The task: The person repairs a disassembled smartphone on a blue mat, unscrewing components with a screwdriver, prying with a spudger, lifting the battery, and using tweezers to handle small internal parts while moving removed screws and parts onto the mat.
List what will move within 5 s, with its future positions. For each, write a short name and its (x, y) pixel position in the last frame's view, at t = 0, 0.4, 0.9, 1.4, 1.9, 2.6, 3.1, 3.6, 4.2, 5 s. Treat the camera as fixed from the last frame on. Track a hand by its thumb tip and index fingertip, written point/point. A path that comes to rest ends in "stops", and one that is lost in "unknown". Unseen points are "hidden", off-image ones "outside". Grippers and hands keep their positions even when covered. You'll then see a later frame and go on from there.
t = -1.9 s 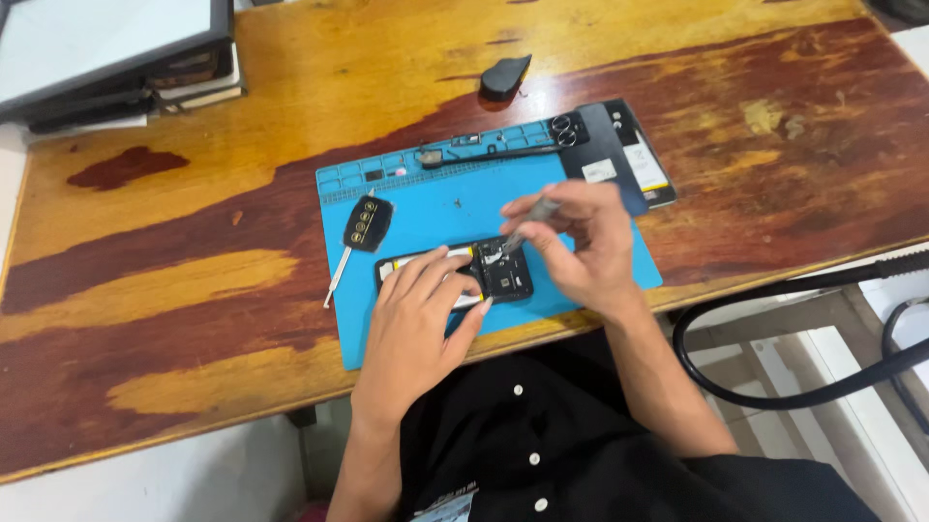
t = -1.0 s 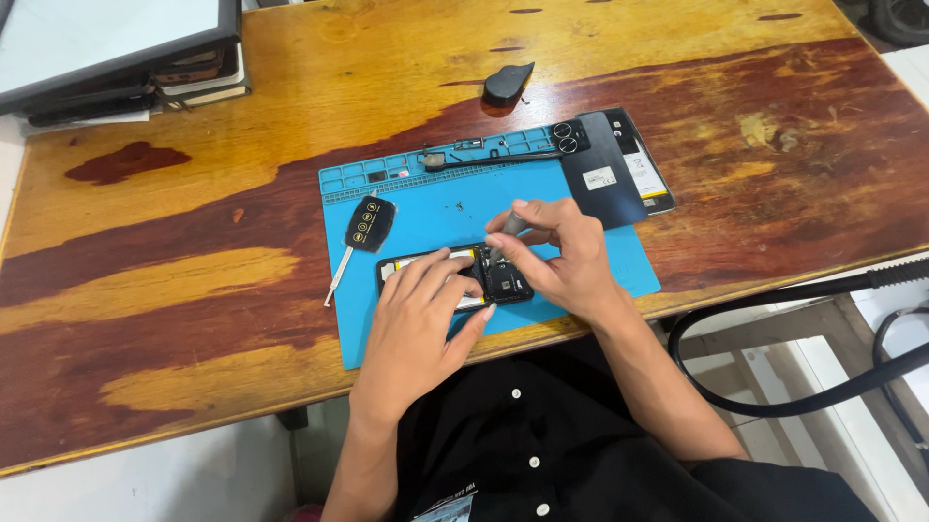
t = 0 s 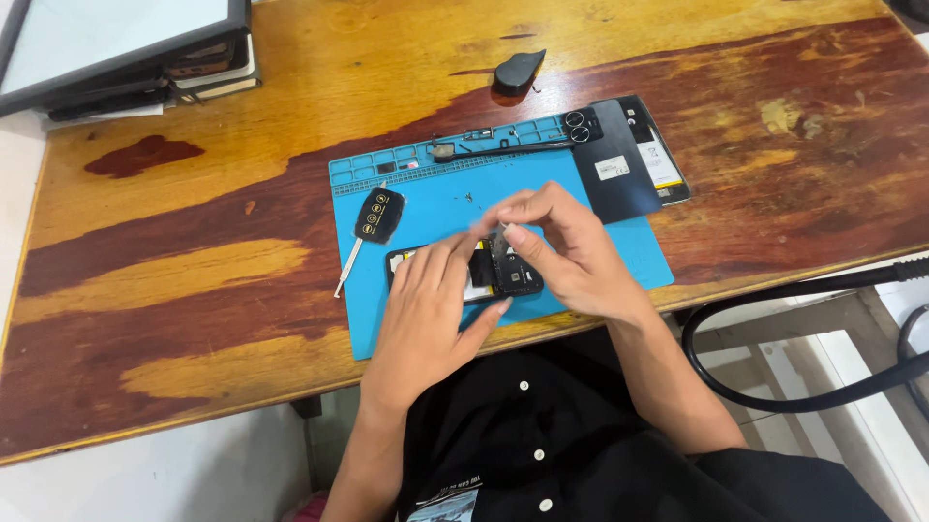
silver precision screwdriver: (499, 241) (501, 240) (499, 242) (505, 236) (533, 228) (543, 227) (544, 231) (539, 234) (542, 227) (529, 224)
left hand: (505, 304)/(475, 237) (534, 291)/(476, 228) (465, 290)/(469, 263) (484, 288)/(481, 253) (499, 283)/(486, 271) (485, 270)/(477, 265) (462, 275)/(460, 266) (449, 222)/(443, 207) (458, 225)/(456, 217) (500, 246)/(510, 226)
right hand: (508, 235)/(508, 224) (504, 230)/(512, 217) (495, 235)/(506, 230) (507, 222)/(511, 210) (540, 210)/(543, 197) (552, 203)/(557, 196) (551, 204)/(556, 197) (544, 208)/(548, 199) (549, 210)/(562, 202) (530, 211)/(541, 204)

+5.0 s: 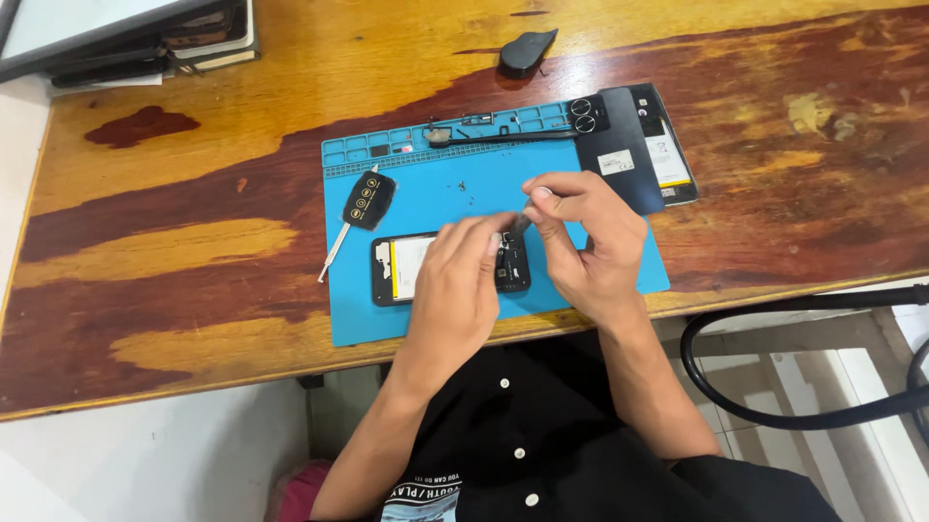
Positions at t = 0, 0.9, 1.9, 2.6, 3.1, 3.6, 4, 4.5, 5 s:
silver precision screwdriver: (525, 216) (513, 217) (515, 217) (519, 217) (520, 216) (525, 224) (443, 223) (315, 236) (235, 243)
thin metal spudger: (337, 245) (337, 245) (337, 245) (337, 245) (337, 245) (337, 245) (337, 245) (342, 246) (291, 216)
left hand: (495, 237)/(508, 217) (505, 251)/(508, 207) (461, 247)/(453, 201) (463, 260)/(476, 290) (486, 263)/(489, 239) (511, 269)/(494, 229) (472, 247)/(459, 253) (337, 261)/(317, 274) (281, 258)/(268, 276)
right hand: (528, 203)/(539, 196) (515, 204)/(522, 192) (506, 211)/(519, 204) (516, 207)/(532, 207) (519, 206)/(533, 202) (530, 208)/(546, 207) (530, 227)/(539, 193) (544, 206)/(553, 200) (539, 207)/(546, 203)

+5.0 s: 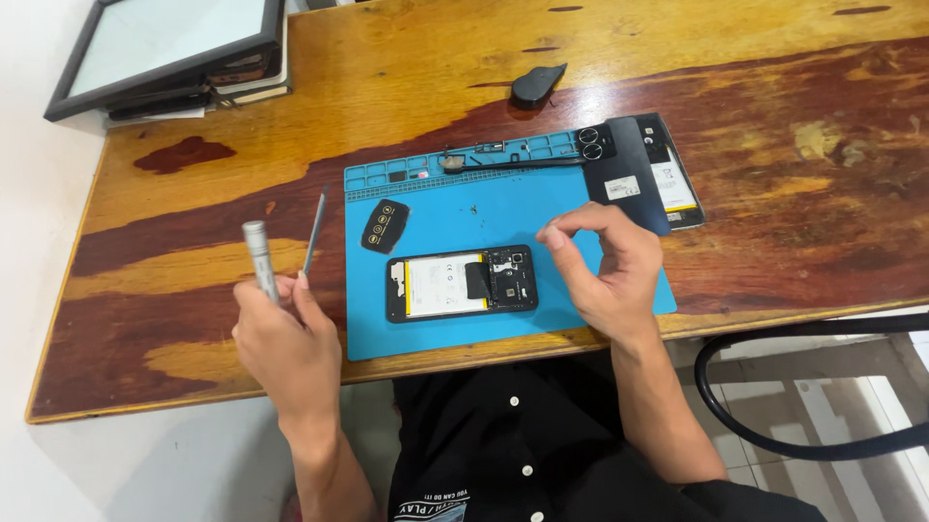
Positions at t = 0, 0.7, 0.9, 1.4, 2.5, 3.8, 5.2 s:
silver precision screwdriver: (261, 261) (488, 263) (493, 266) (490, 264) (538, 231) (502, 228) (507, 233)
thin metal spudger: (314, 236) (593, 264) (576, 269) (580, 273) (595, 239) (588, 245) (571, 256)
left hand: (303, 276)/(290, 293) (498, 287)/(483, 287) (499, 290)/(482, 287) (500, 290)/(480, 289) (519, 262)/(507, 261) (495, 252)/(481, 252) (496, 258)/(482, 258)
right hand: (549, 230)/(556, 226) (588, 254)/(589, 250) (584, 258)/(579, 259) (576, 259)/(575, 267) (601, 224)/(592, 223) (586, 230)/(580, 232) (564, 244)/(551, 250)

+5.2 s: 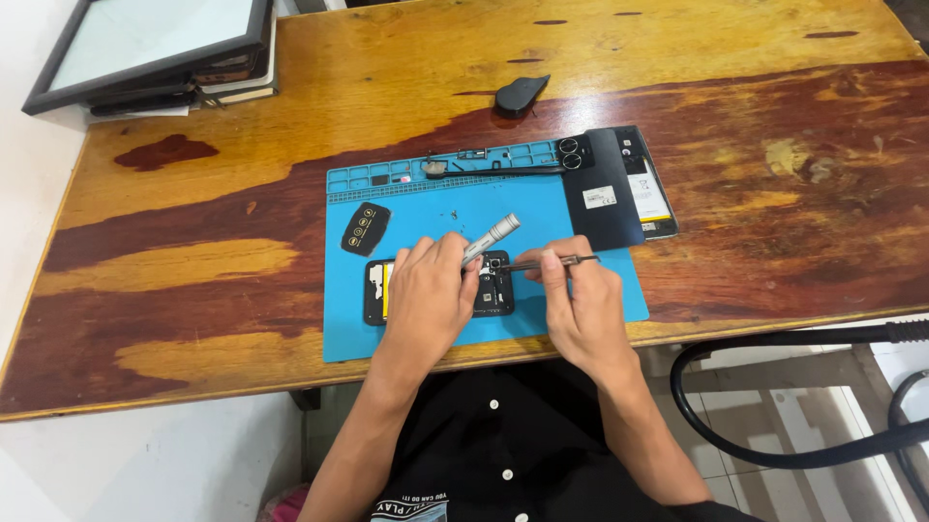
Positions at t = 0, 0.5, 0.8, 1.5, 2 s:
thin metal spudger: (550, 262) (554, 245) (557, 245) (529, 258) (547, 243)
right hand: (545, 252)/(533, 257) (554, 231)/(546, 241) (558, 230)/(547, 239) (515, 252)/(516, 256) (546, 228)/(539, 240)

